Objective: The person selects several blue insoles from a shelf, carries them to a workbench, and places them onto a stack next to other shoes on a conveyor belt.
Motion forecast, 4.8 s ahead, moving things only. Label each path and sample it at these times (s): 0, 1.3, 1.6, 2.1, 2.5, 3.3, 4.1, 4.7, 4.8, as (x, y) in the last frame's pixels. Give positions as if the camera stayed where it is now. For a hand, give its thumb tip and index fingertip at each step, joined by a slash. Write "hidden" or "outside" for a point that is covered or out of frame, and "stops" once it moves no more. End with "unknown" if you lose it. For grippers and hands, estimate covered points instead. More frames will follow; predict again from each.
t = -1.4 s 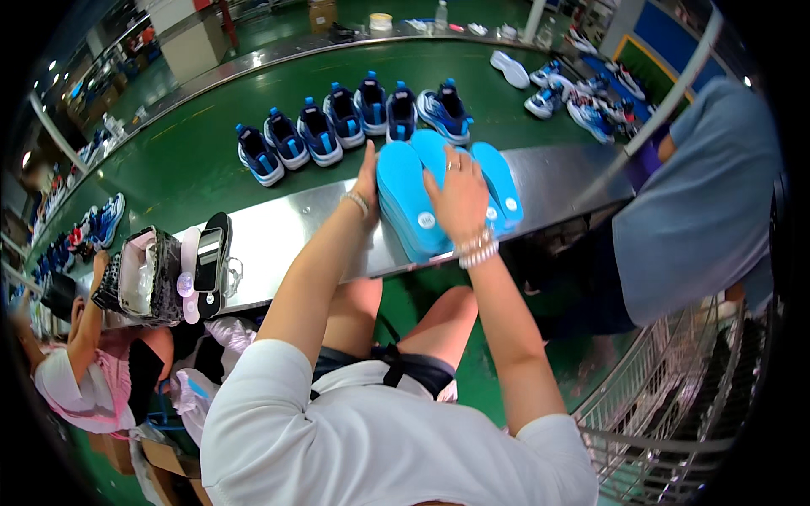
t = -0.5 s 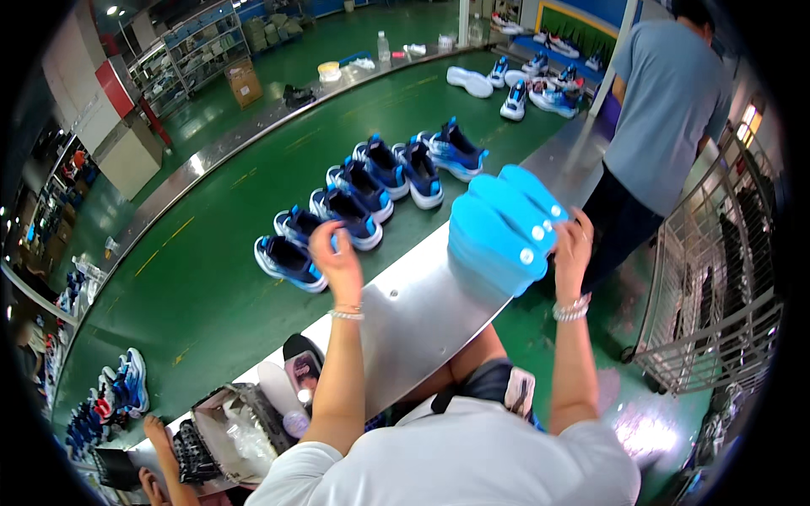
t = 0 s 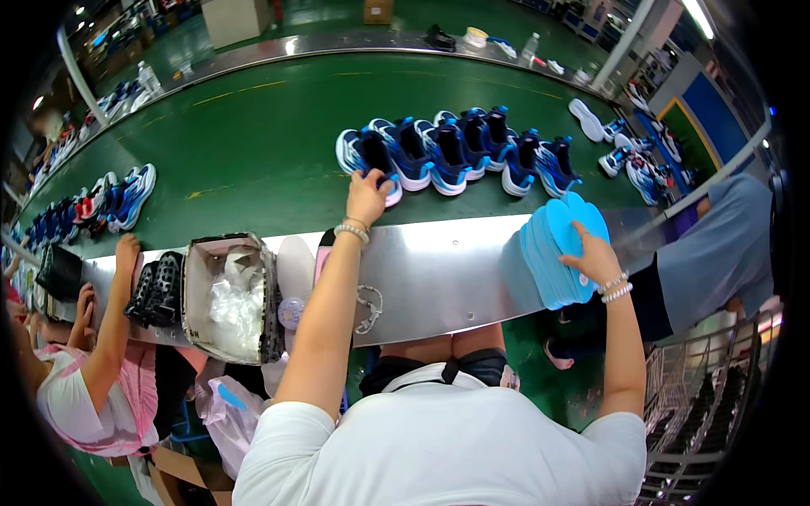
navy and blue sneaker: (367, 162) (358, 184) (350, 181) (344, 170) (340, 170) (327, 173) stops
navy and blue sneaker: (402, 152) (402, 152) (402, 152) (402, 152) (402, 152) (402, 152) (370, 152) (386, 185) (389, 184)
blue insole: hidden hidden hidden hidden hidden (618, 236) (621, 200) (427, 164) (416, 161)
left hand: (390, 185)/(382, 177) (347, 168)/(351, 162) (342, 163)/(341, 158) (355, 183)/(356, 186) (340, 155)/(338, 163) (209, 238)/(201, 249) (391, 172)/(377, 165) (369, 154)/(358, 143) (376, 151)/(366, 150)
right hand: (565, 261)/(576, 223) (348, 168)/(348, 164) (343, 176)/(345, 178) (362, 213)/(365, 198) (350, 205)/(355, 203) (598, 229)/(612, 213) (617, 222)/(625, 204) (414, 154)/(409, 163) (405, 154)/(404, 162)

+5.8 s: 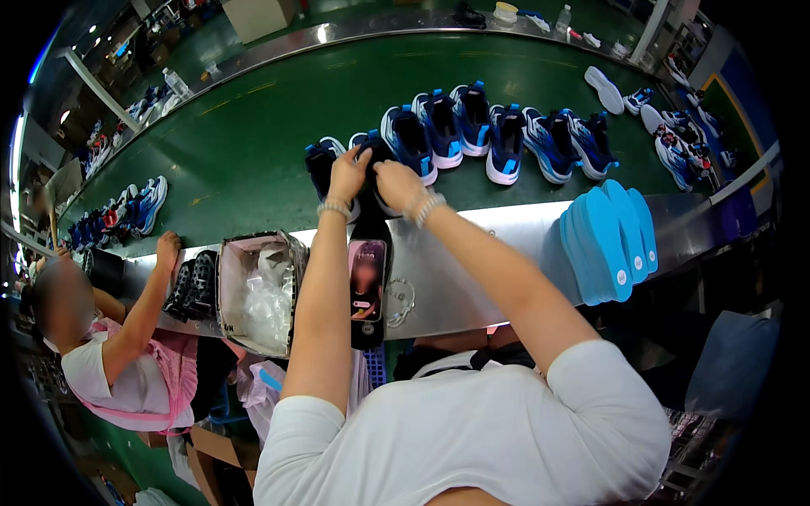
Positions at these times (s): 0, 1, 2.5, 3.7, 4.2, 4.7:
navy and blue sneaker: (324, 167) (324, 167) (294, 174) (315, 179) stops
navy and blue sneaker: (373, 171) (373, 174) (339, 171) (362, 171) stops
navy and blue sneaker: (408, 143) (408, 143) (408, 143) (447, 168) (441, 171) (428, 170)
blue insole: hidden hidden (636, 219) (495, 168) hidden hidden
left hand: (369, 149)/(362, 153) (370, 185)/(368, 193) (320, 138)/(325, 141) (438, 137)/(427, 129) (425, 148)/(420, 137) (417, 158)/(420, 142)
right hand: (381, 181)/(383, 171) (395, 181)/(400, 163) (595, 210)/(603, 182) (518, 198)/(520, 187) (445, 166)/(446, 166) (418, 167)/(415, 162)

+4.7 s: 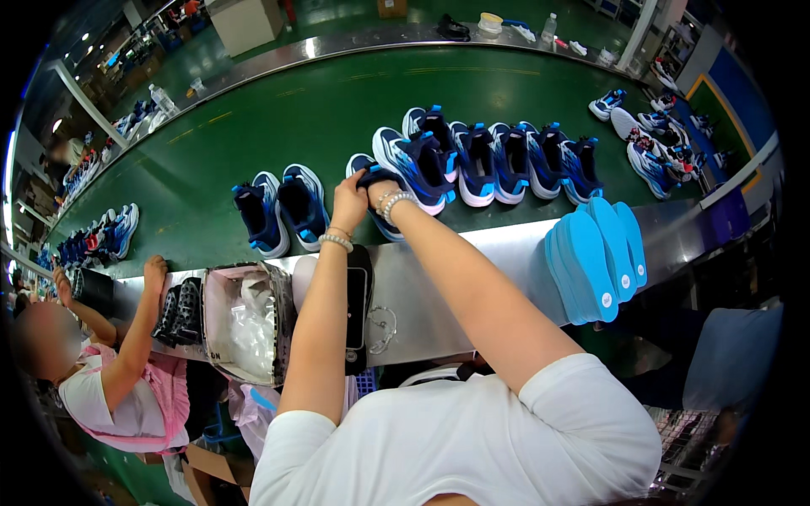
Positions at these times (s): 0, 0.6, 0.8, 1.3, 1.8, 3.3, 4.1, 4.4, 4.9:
navy and blue sneaker: (413, 168) (413, 168) (413, 168) (413, 168) (413, 168) (406, 194) (390, 187) stops
left hand: (364, 185)/(367, 168) (382, 179)/(379, 176) (367, 203)/(367, 202) (359, 203)/(354, 200) (363, 208)/(353, 206) (394, 178)/(379, 162) (375, 181)/(372, 168) (378, 177)/(377, 166) (384, 204)/(378, 200)
right hand: (369, 193)/(367, 187) (393, 226)/(395, 213) (386, 225)/(388, 213) (381, 226)/(387, 215) (389, 225)/(392, 210) (511, 203)/(509, 195) (380, 186)/(382, 186) (378, 187)/(378, 183) (413, 219)/(410, 211)

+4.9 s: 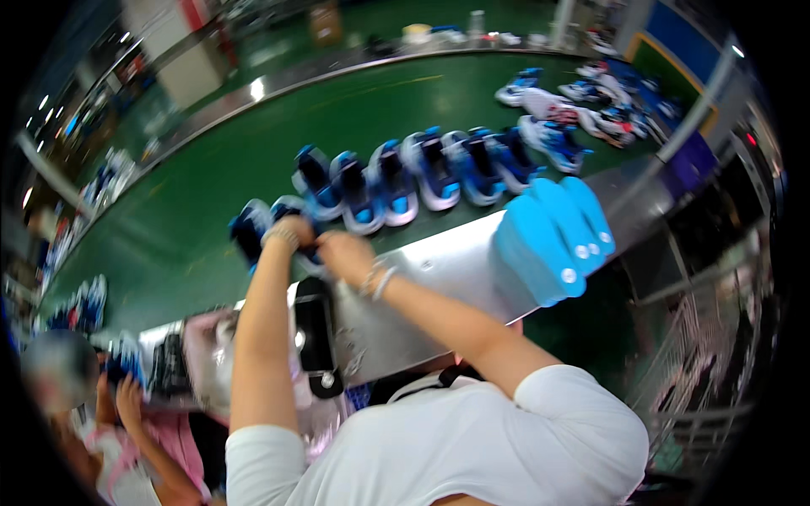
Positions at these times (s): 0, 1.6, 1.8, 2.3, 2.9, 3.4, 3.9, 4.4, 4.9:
navy and blue sneaker: (297, 228) (271, 246) stops
navy and blue sneaker: (318, 183) (321, 194) (339, 214) (338, 218) (333, 221) (326, 218) (310, 214) (315, 217) (322, 230)
blue insole: hidden (539, 235) (552, 232) (364, 205) hidden hidden hidden hidden hidden
left hand: (307, 242)/(302, 239) (359, 192)/(339, 201) (346, 213)/(334, 209) (316, 182)/(312, 202) (316, 209)/(315, 197) (312, 209)/(310, 196) (325, 216)/(323, 216) (316, 235)/(306, 230) (309, 239)/(301, 236)
right hand: (323, 253)/(321, 246) (544, 264)/(549, 218) (559, 266)/(566, 223) (399, 215)/(400, 209) (326, 212)/(330, 214) (316, 214)/(319, 211) (351, 248)/(343, 238) (345, 254)/(335, 241) (580, 196)/(589, 175)

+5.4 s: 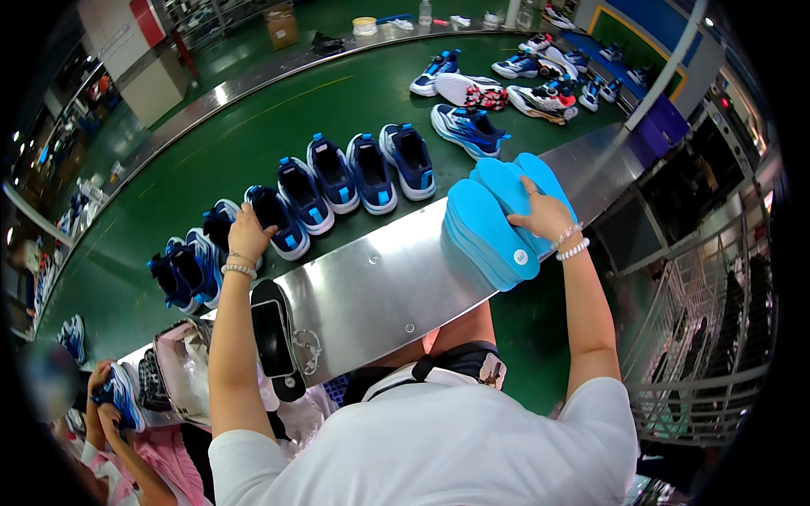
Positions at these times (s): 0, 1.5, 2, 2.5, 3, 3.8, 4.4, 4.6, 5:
navy and blue sneaker: (224, 230) (224, 230) (224, 230) (224, 230) (224, 230) (224, 230) (199, 234) (196, 236) (202, 240)
navy and blue sneaker: (277, 221) (275, 226) (265, 229) (261, 230) (259, 221) (269, 229) (249, 234) (248, 234) (256, 234)
blue insole: (514, 197) (283, 216) hidden hidden hidden hidden hidden hidden hidden
blue insole: hidden (496, 180) (496, 180) (496, 180) (496, 180) (507, 180) (504, 157) (544, 155) (544, 173)
left hand: (271, 226)/(247, 206) (258, 202)/(259, 216) (250, 211)/(251, 225) (244, 209)/(242, 223) (274, 237)/(268, 238) (251, 219)/(252, 221) (210, 206)/(221, 207) (211, 207)/(219, 206) (232, 216)/(231, 222)
right hand: (515, 220)/(531, 176) (272, 218)/(280, 219) (258, 223)/(265, 222) (258, 232)/(261, 229) (279, 249)/(279, 241) (458, 181)/(466, 154) (515, 159)/(519, 159) (554, 144)/(554, 141) (547, 174)/(559, 157)

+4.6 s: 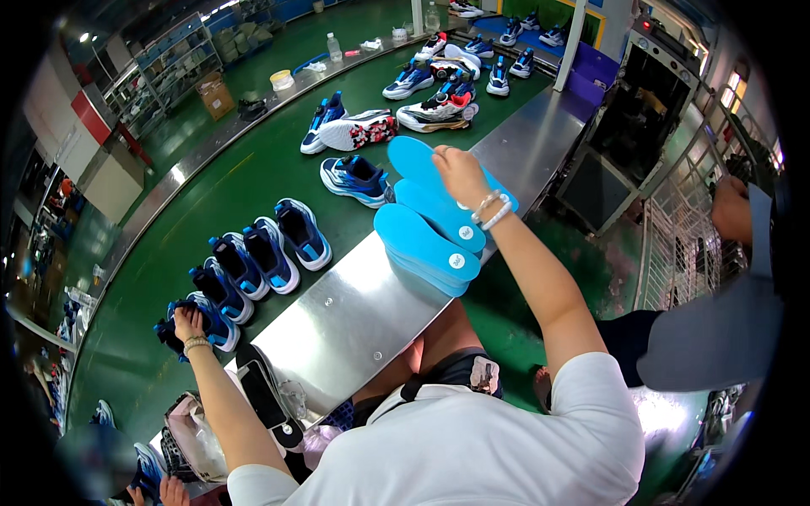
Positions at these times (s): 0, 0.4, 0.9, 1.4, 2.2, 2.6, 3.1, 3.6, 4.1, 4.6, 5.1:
navy and blue sneaker: (221, 292) (221, 292) (221, 292) (219, 294) (259, 280) (243, 285) (249, 275) (244, 280) (257, 286) stops
blue insole: (430, 173) (442, 188) (443, 198) hidden hidden hidden hidden hidden hidden hidden hidden
blue insole: hidden hidden (437, 234) (440, 224) (272, 261) hidden hidden hidden hidden hidden hidden
left hand: (176, 305)/(183, 302) (192, 310)/(194, 315) (186, 431)/(177, 432) (236, 278)/(221, 287) (238, 260)/(234, 266) (241, 283)/(235, 272) (243, 280)/(245, 265) (235, 283)/(235, 270) (266, 291)/(253, 292) (260, 297)/(255, 299) (259, 296)/(257, 298)
right hand: (431, 161)/(433, 157) (442, 189)/(452, 167) (455, 193)/(460, 169) (446, 248)/(436, 204) (289, 263)/(288, 258) (246, 293)/(249, 292) (245, 280)/(246, 275) (258, 303)/(259, 299) (294, 286)/(288, 284) (454, 164)/(451, 148) (483, 193)/(482, 155)

